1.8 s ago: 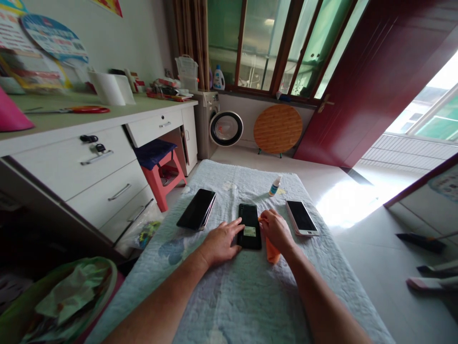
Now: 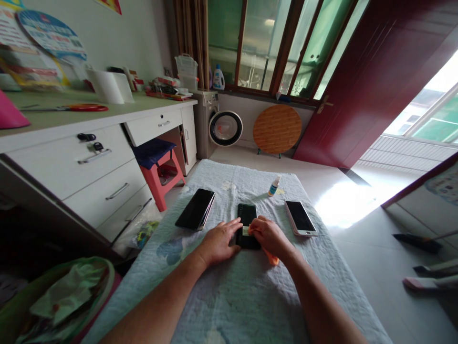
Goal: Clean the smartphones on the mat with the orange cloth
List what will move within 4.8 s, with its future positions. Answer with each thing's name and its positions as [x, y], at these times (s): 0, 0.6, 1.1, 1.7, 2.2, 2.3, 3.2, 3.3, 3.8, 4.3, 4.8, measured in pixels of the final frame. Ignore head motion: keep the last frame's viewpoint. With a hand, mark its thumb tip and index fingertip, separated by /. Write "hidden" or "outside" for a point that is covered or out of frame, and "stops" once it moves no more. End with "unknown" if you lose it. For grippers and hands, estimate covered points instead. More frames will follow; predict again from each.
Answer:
orange cloth: [271, 257] [271, 250] [272, 250] [272, 246] [283, 225] stops
left hand: [236, 249]/[244, 226] [238, 236]/[239, 219] [241, 234]/[241, 219] [239, 229]/[240, 218] [236, 227]/[238, 217] [236, 225]/[238, 217] [235, 220]/[240, 210] [237, 221]/[241, 210] [237, 223]/[237, 211] [237, 224]/[240, 212] [236, 224]/[243, 221]
right hand: [255, 231]/[250, 233] [263, 222]/[260, 225] [264, 222]/[264, 227] [268, 218]/[265, 221] [260, 220]/[259, 220] [249, 225]/[253, 225] [252, 230]/[248, 215] [258, 227]/[252, 212] [251, 228]/[257, 219] [245, 231]/[255, 214] [246, 235]/[254, 219]

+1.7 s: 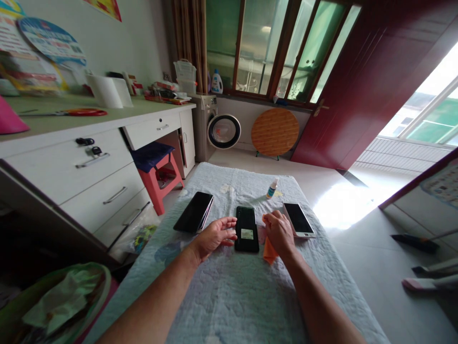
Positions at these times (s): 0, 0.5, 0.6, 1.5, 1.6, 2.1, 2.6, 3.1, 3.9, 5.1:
orange cloth: [269, 248] [280, 227] stops
black smartphone with white sticker: [246, 229] [246, 229] [245, 229] [245, 220] [248, 223] [247, 224] [245, 222] [245, 223] [296, 212] [296, 213]
left hand: [237, 232]/[238, 221] [234, 230]/[237, 220] [234, 228]/[236, 220] [233, 223]/[238, 213] [235, 225]/[240, 213] [235, 226]/[235, 214] [235, 227]/[238, 215] [235, 227]/[241, 224] [234, 226]/[238, 221] [216, 213]/[220, 204]
right hand: [266, 221]/[263, 224] [258, 223]/[258, 223] [247, 228]/[252, 227] [251, 233]/[246, 218] [257, 230]/[251, 215] [249, 231]/[255, 222] [244, 234]/[253, 216] [244, 238]/[253, 222] [293, 217]/[304, 208] [290, 220]/[303, 213]

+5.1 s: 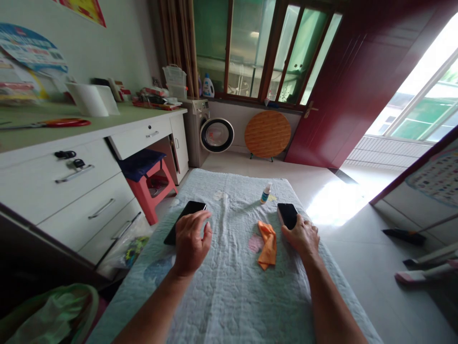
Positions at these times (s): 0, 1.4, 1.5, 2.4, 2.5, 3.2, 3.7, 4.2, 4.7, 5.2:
orange cloth: [268, 245] [259, 249] [260, 249] [251, 253] [252, 253] [228, 241] [252, 251] [227, 251] [225, 244] [251, 286]
black smartphone: [185, 219] [187, 215] [194, 214] [232, 246] [233, 247] [237, 239] [238, 242] [237, 240] [239, 240] [240, 237]
left hand: [208, 224]/[212, 215] [192, 221]/[180, 206] [199, 222]/[189, 205] [232, 273]/[236, 230] [230, 277]/[237, 233] [236, 270]/[234, 226] [237, 271]/[238, 233] [237, 271]/[235, 235] [237, 269]/[234, 224] [239, 268]/[239, 238]
right hand: [285, 225]/[297, 217] [258, 231]/[258, 234] [259, 231]/[258, 234] [247, 229]/[246, 231] [248, 229]/[245, 228] [233, 248]/[230, 252] [249, 231]/[244, 234] [240, 248]/[235, 253] [235, 241]/[231, 247] [238, 263]/[234, 268]

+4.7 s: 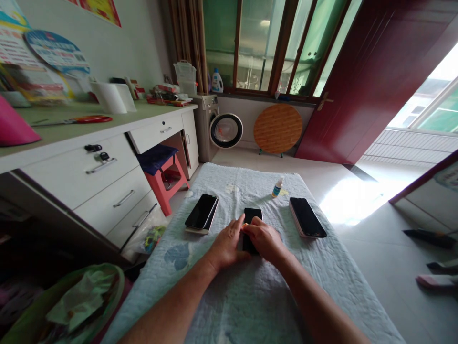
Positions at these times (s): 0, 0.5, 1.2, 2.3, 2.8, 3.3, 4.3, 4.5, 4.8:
orange cloth: [245, 227] [272, 266] [267, 264] [256, 217] [257, 214] [265, 239] [268, 239] [250, 210] [245, 209]
left hand: [250, 258]/[247, 215] [252, 257]/[251, 229] stops
right hand: [248, 232]/[244, 237] [252, 252]/[247, 256] [251, 239]/[247, 245] [258, 220]/[252, 219] [260, 218]/[254, 216] [254, 210]/[253, 214] [260, 212]/[256, 214] [252, 211]/[249, 215] [245, 212]/[243, 216]

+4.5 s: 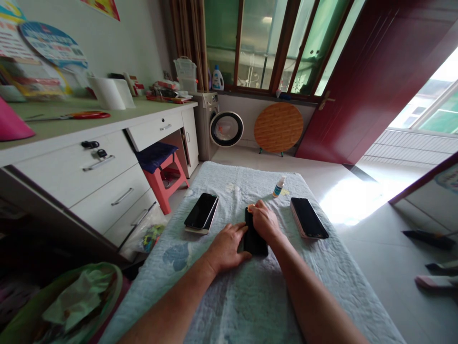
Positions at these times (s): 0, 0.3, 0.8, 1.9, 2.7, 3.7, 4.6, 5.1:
orange cloth: [250, 209] [246, 209] [271, 239] [267, 238] [279, 244] [274, 243] [245, 212] [268, 242]
right hand: [252, 211]/[250, 215] [246, 212]/[244, 216] [263, 210]/[261, 215] [256, 209]/[253, 212] [266, 224]/[260, 225] [257, 227]/[246, 230] [247, 213]/[243, 218] [245, 218]/[241, 223]

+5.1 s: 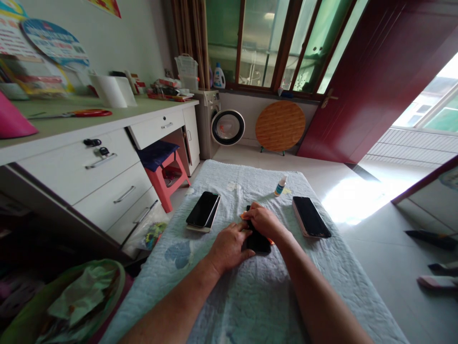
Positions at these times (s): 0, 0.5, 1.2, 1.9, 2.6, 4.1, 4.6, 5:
orange cloth: [270, 241] [266, 235] [258, 206] [252, 206] [251, 205] [250, 205] [246, 207] [260, 205]
right hand: [247, 217]/[243, 221] [252, 208]/[250, 211] [258, 208]/[256, 213] [256, 208]/[251, 210] [252, 208]/[249, 213] [254, 209]/[248, 208] [248, 210]/[244, 211] [260, 207]/[256, 210]

